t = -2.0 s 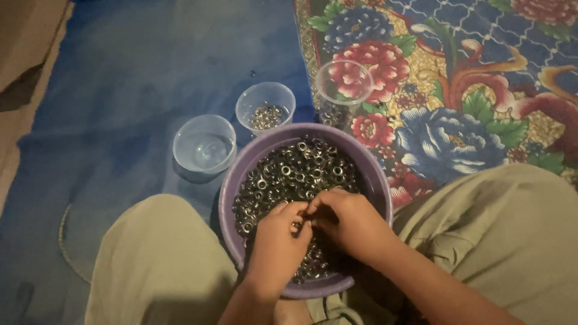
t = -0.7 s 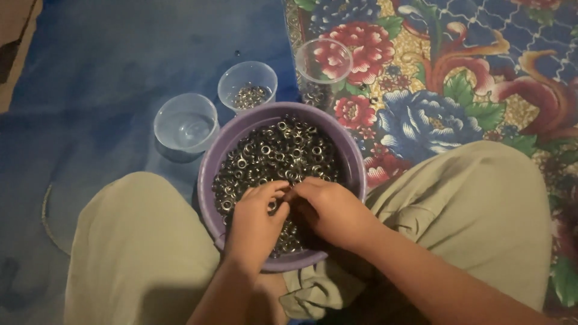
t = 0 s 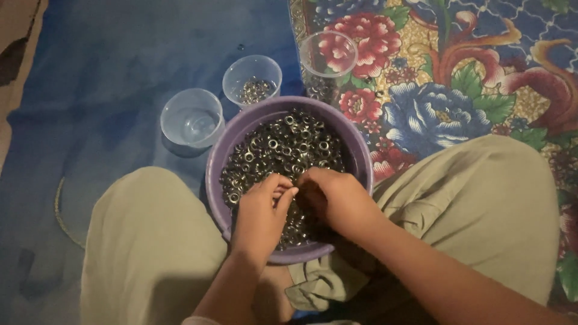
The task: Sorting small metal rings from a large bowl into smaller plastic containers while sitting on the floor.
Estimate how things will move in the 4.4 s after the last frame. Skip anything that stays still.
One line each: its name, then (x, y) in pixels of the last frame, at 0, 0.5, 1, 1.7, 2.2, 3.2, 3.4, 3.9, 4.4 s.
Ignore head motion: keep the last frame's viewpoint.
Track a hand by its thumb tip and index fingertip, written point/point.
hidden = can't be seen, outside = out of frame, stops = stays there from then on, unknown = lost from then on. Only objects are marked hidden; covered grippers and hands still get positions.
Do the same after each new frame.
small dark metal ring: hidden (301, 184) (308, 162) hidden hidden hidden hidden hidden hidden
small silver metal ring: hidden hidden (298, 188) (298, 191) (280, 150) hidden hidden hidden hidden
small dark metal ring: hidden hidden hidden hidden hidden (298, 179) (305, 168) (303, 171) (319, 124)
left hand: (294, 191)/(291, 190) (302, 196)/(297, 185) (293, 197)/(295, 188) (294, 197)/(292, 190) (277, 163)/(281, 158) (295, 195)/(292, 177) (295, 197)/(292, 188) (303, 206)/(306, 199) (295, 193)/(297, 189)
right hand: (307, 196)/(301, 188) (315, 188)/(305, 183) (319, 183)/(308, 164) (333, 119)/(325, 115) (309, 200)/(300, 192) (308, 186)/(305, 179) (310, 183)/(304, 161) (315, 181)/(307, 168) (321, 133)/(323, 125)

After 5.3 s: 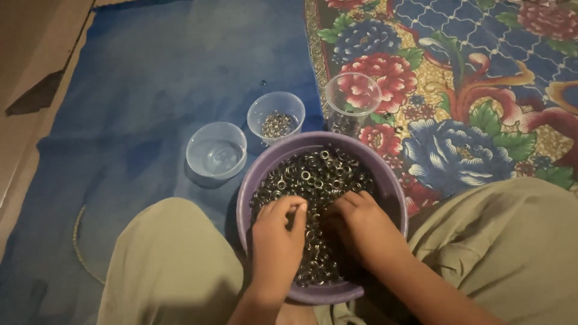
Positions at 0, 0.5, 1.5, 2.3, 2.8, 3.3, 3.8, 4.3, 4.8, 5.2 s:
small silver metal ring: (304, 204) (295, 156) hidden hidden hidden hidden hidden hidden hidden hidden
small dark metal ring: hidden hidden (324, 215) (338, 193) (364, 98) hidden hidden hidden hidden hidden
left hand: (303, 212)/(303, 203) (289, 158)/(289, 155) (316, 232)/(318, 216) (317, 231)/(317, 219) (315, 231)/(316, 226) (311, 240)/(316, 224) (303, 232)/(311, 217) (316, 231)/(316, 216) (318, 229)/(320, 222) (314, 228)/(319, 217)
right hand: (338, 226)/(330, 217) (334, 227)/(333, 217) (332, 222)/(335, 216) (345, 195)/(337, 197) (376, 105)/(364, 104) (330, 227)/(323, 216) (333, 230)/(327, 220) (331, 226)/(325, 220) (330, 234)/(320, 213) (332, 224)/(324, 211)

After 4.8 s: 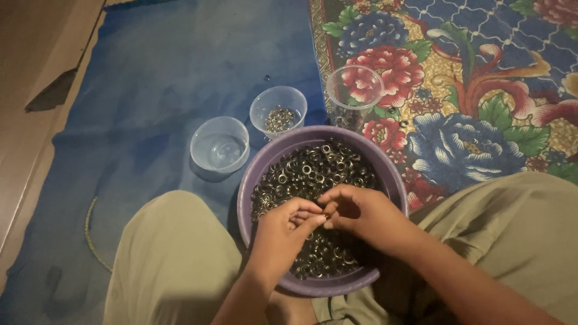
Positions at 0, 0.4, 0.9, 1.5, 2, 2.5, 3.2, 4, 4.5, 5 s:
small dark metal ring: (325, 214) (327, 207) (324, 209) (328, 213) (327, 213) (327, 212) (326, 212) (327, 209) (353, 176) hidden
right hand: (332, 227)/(323, 206) (334, 217)/(327, 204) (333, 221)/(323, 205) (334, 222)/(324, 201) (337, 220)/(326, 208) (335, 217)/(327, 209) (336, 216)/(332, 212) (336, 215)/(335, 212) (363, 172)/(359, 176) (356, 130)/(357, 124)

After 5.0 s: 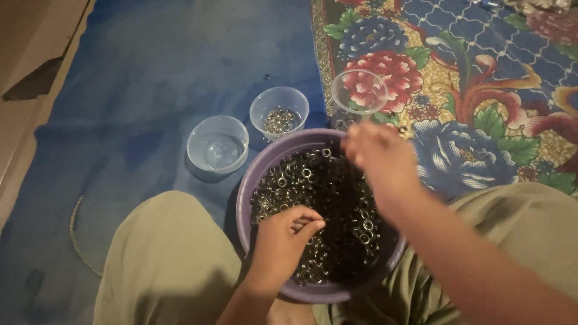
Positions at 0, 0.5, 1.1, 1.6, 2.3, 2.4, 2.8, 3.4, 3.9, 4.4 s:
small silver metal ring: (324, 221) (309, 218) (294, 151) hidden hidden hidden hidden hidden hidden hidden
small dark metal ring: hidden hidden hidden (334, 206) (332, 213) (332, 213) (332, 213) (338, 206) (348, 191) (355, 170)
left hand: (320, 228)/(321, 221) (305, 224)/(304, 214) (290, 152)/(288, 155) (333, 220)/(330, 204) (326, 220)/(328, 218) (324, 221)/(329, 217) (324, 222)/(330, 218) (330, 225)/(333, 220) (334, 227)/(337, 223) (330, 226)/(332, 224)
right hand: (356, 133)/(356, 127) (327, 232)/(325, 221) (334, 226)/(332, 219) (345, 213)/(339, 202) (342, 219)/(335, 210) (342, 221)/(336, 214) (343, 218)/(338, 213) (346, 211)/(342, 207) (354, 195)/(351, 195) (364, 174)/(359, 175)

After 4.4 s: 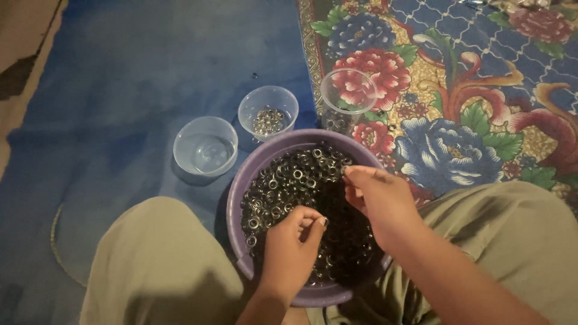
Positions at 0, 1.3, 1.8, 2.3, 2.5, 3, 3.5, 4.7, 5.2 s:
right hand: (354, 173)/(350, 174) (330, 229)/(321, 217) (330, 228)/(319, 217) (338, 225)/(325, 205) (335, 222)/(325, 203) (333, 220)/(322, 202) (331, 220)/(317, 211) (328, 222)/(318, 213) (327, 224)/(319, 214)

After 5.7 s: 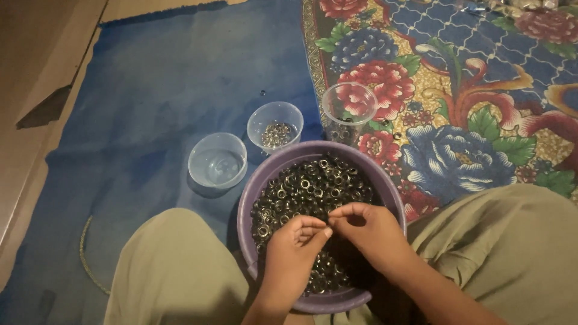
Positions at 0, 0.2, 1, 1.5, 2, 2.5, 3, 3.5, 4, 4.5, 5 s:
small dark metal ring: (330, 223) (331, 214) (335, 211) (335, 209) (336, 204) (355, 103) hidden hidden hidden hidden hidden
small silver metal ring: hidden (322, 224) (310, 175) hidden hidden hidden hidden hidden hidden hidden hidden
left hand: (327, 237)/(327, 229) (319, 230)/(322, 222) (312, 180)/(303, 172) (321, 242)/(325, 230) (319, 235)/(321, 225) (318, 240)/(321, 225) (312, 235)/(311, 226) (316, 239)/(319, 222) (325, 242)/(323, 229) (316, 234)/(317, 224) (316, 232)/(316, 221)
right hand: (337, 225)/(333, 222) (337, 224)/(333, 211) (341, 222)/(334, 211) (339, 221)/(333, 209) (341, 211)/(337, 210) (361, 112)/(353, 119) (328, 243)/(320, 215) (333, 234)/(327, 222) (335, 234)/(330, 225) (334, 237)/(326, 223) (332, 241)/(325, 222)

